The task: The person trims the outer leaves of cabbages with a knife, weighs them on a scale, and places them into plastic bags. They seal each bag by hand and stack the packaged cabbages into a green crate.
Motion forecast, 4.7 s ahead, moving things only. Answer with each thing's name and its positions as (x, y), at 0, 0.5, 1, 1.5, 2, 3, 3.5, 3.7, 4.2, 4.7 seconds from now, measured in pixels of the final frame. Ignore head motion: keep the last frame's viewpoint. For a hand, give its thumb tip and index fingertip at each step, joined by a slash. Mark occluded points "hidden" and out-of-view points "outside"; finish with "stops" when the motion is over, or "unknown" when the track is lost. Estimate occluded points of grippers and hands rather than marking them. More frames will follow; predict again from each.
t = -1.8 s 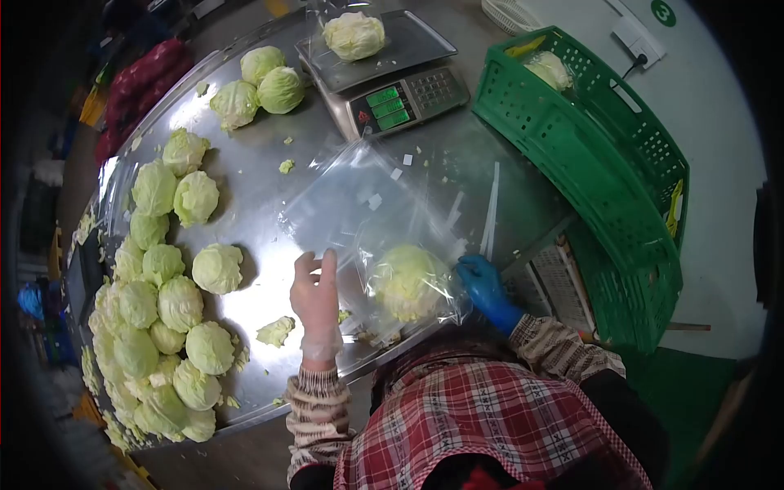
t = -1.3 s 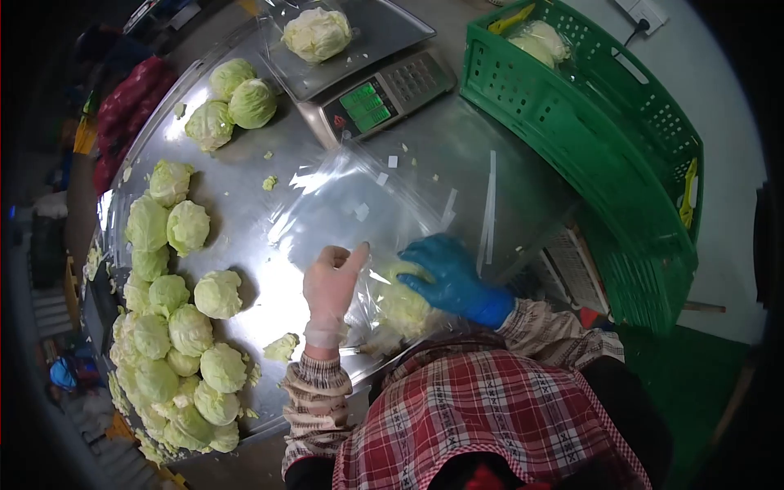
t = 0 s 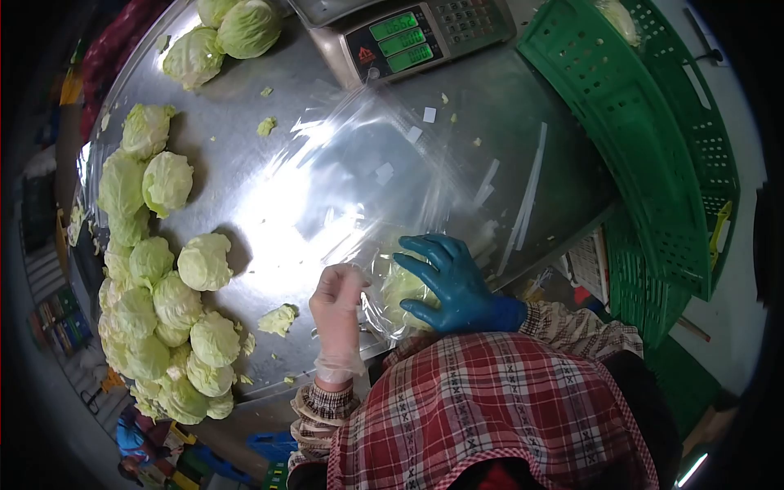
cabbage in clear plastic bag: (408, 288) (411, 293) (406, 294) (421, 286) (712, 102) (657, 79) stops
pale cabbage in clear plastic bag: outside outside outside outside outside outside outside outside outside (438, 295)
left hand: (345, 268)/(357, 275) (371, 284)/(380, 294) (356, 293)/(358, 289) (411, 316)/(386, 282) unknown
right hand: (409, 305)/(398, 257) (412, 310)/(403, 261) (410, 306)/(402, 264) (432, 268)/(429, 238) unknown

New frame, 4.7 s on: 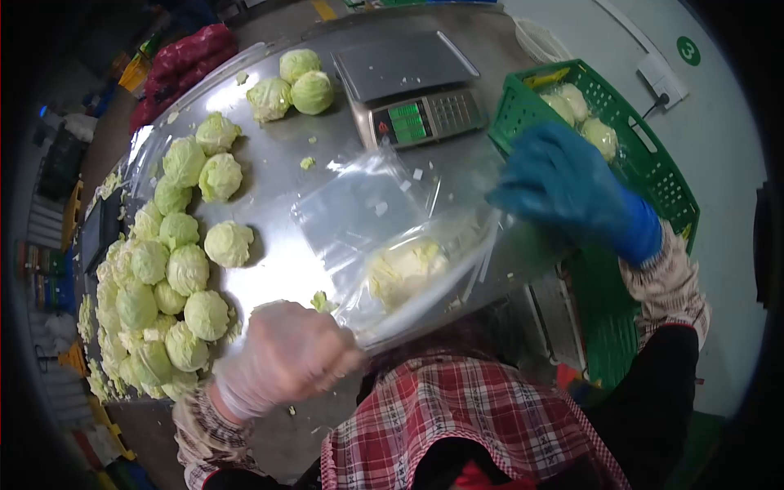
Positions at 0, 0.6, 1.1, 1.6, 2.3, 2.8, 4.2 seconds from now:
pale cabbage in clear plastic bag: (407, 272) (392, 300) (396, 300) (398, 298) (397, 299) (395, 302) (392, 278)
left hand: (356, 347)/(339, 345) (384, 422)/(394, 408) (376, 416)/(386, 407) (364, 397)/(375, 387) (374, 411)/(380, 403) (386, 416)/(376, 407) (323, 277)/(321, 265)
right hand: (523, 196)/(509, 189) (533, 369)/(519, 356) (489, 357)/(486, 330) (496, 349)/(489, 325) (497, 346)/(490, 322) (392, 424)/(392, 407) (399, 239)/(397, 223)

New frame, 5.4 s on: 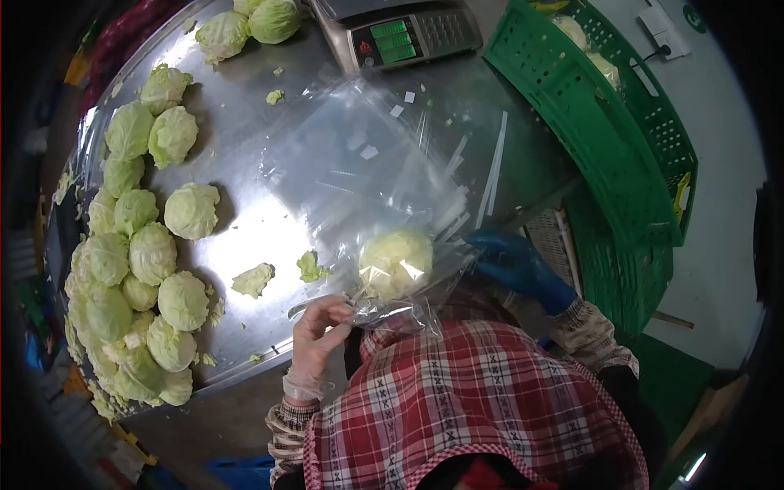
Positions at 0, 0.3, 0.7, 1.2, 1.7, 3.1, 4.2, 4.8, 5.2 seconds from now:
pale cabbage in clear plastic bag: (396, 263) (395, 263) (382, 256) (388, 264) (387, 263) (389, 265) (619, 60) (602, 63) (604, 66)
left hand: (346, 326)/(344, 304) (351, 314)/(350, 312) (299, 304)/(304, 298) (315, 288)/(320, 278) (338, 309)/(339, 302) (322, 270)/(300, 253) (635, 55)/(615, 55) (389, 133)/(361, 120) (332, 253)/(311, 237)
right hand: (477, 264)/(468, 250) (467, 261)/(461, 248) (483, 209)/(471, 202) (460, 214)/(455, 191) (470, 230)/(463, 211) (431, 216)/(437, 206) (657, 77)/(637, 66) (614, 64)/(611, 53) (415, 212)/(406, 186)

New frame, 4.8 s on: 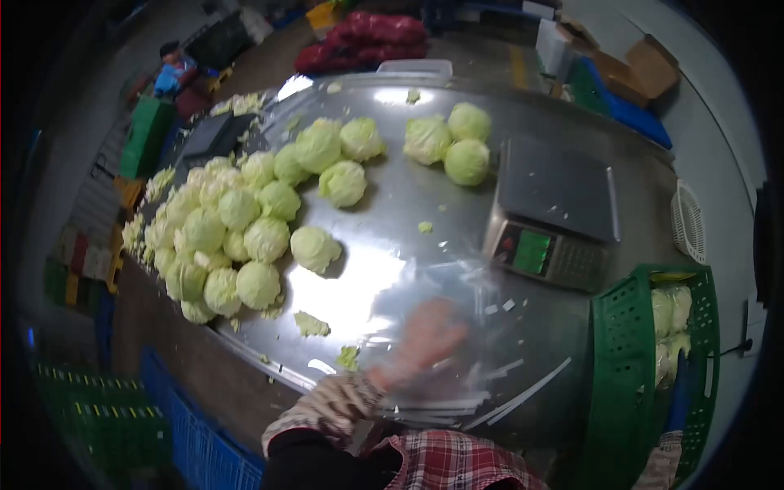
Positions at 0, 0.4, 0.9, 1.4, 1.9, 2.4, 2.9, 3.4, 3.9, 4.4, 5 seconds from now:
empty clear plastic bag: (429, 337) (429, 337) (429, 337) (418, 361) (421, 364) (429, 356) (399, 386) (362, 365) (311, 360) (301, 354) (297, 359)
left hand: (462, 330)/(455, 306) (370, 362)/(367, 342) (421, 376)/(421, 349) (438, 396)/(447, 378) (359, 388)/(363, 385) (399, 392)/(406, 386) (320, 405)/(341, 399) (253, 368)/(253, 353) (236, 320)/(247, 323) (252, 324)/(259, 331) (244, 362)/(254, 358)
right hand: (682, 360)/(689, 346) (442, 382)/(453, 362) (477, 383)/(488, 367) (474, 371)/(478, 365) (460, 383)/(454, 361) (445, 404)/(437, 373) (399, 346)/(397, 341) (343, 326)/(342, 323) (319, 344)/(325, 339) (305, 351)/(307, 340) (286, 315)/(293, 319)

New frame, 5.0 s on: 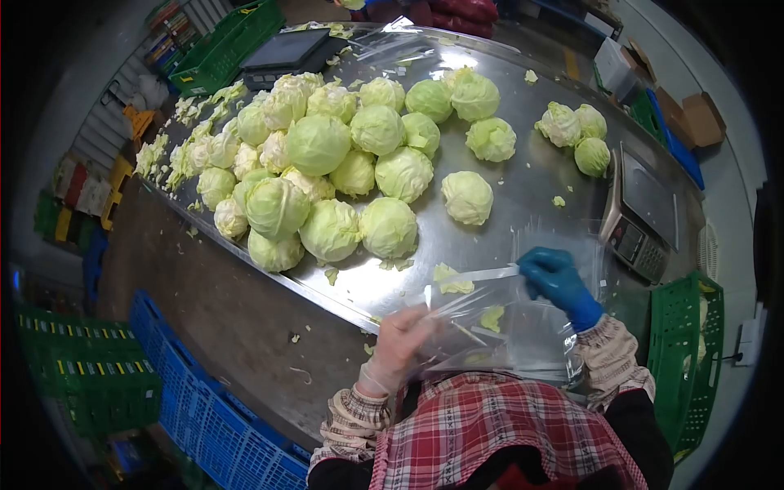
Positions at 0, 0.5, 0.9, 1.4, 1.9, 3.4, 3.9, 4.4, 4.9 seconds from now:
empty clear plastic bag: (475, 321) (579, 313) (549, 337) (573, 318) stops
green cabbage: (388, 228) (390, 227) (404, 247) (408, 261) (404, 272) (416, 263) (417, 265) (392, 294) (390, 304)
curved knife: (481, 341) (481, 341) (481, 341) (481, 341) (474, 331) (426, 258) (436, 223) (450, 222) (427, 254)
left hand: (434, 328)/(444, 321) (400, 247)/(385, 196) (411, 267)/(398, 217) (424, 281)/(403, 226) (412, 292)/(385, 245) (421, 274)/(398, 243) (417, 277)/(400, 240) (381, 297)/(374, 271) (369, 286)/(375, 271)
right hand: (520, 265)/(516, 272) (579, 371)/(586, 343) (545, 339)/(551, 330) (537, 344)/(536, 327) (485, 350)/(491, 341) (434, 274)/(444, 242) (436, 232)/(444, 225) (450, 234)/(462, 228) (415, 274)/(416, 276)

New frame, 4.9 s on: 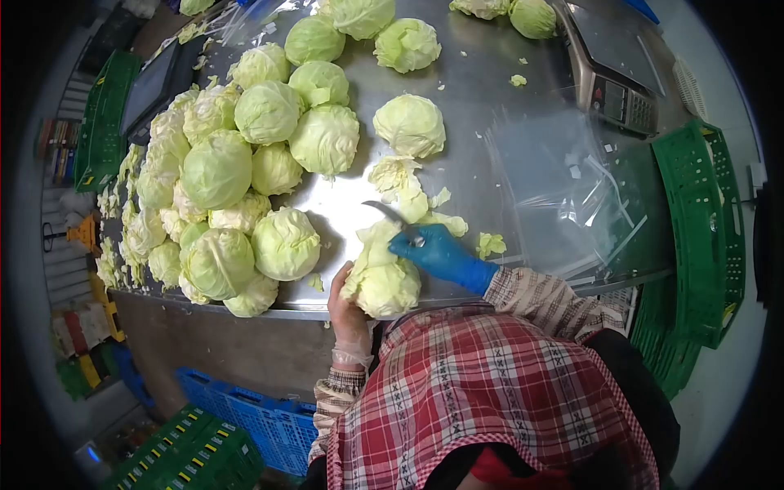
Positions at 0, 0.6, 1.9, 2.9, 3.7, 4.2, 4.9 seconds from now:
green cabbage: (385, 284) (384, 292) (379, 266) (386, 262) (380, 285) (387, 282) (356, 280)
curved knife: (394, 218) (386, 204) hidden (384, 199) (376, 246) (377, 205) (414, 239)
left hand: (352, 289)/(351, 262) (352, 305)/(353, 274) (397, 292)/(343, 252) (416, 272)/(352, 251) (379, 294)/(354, 262) (387, 297)/(356, 252) (336, 289)/(328, 264)
right hand: (392, 249)/(395, 247) (392, 233)/(395, 235) (400, 251)/(397, 228) (393, 210)/(411, 225) (384, 270)/(384, 252) (381, 241)/(388, 234) (421, 260)/(426, 244)

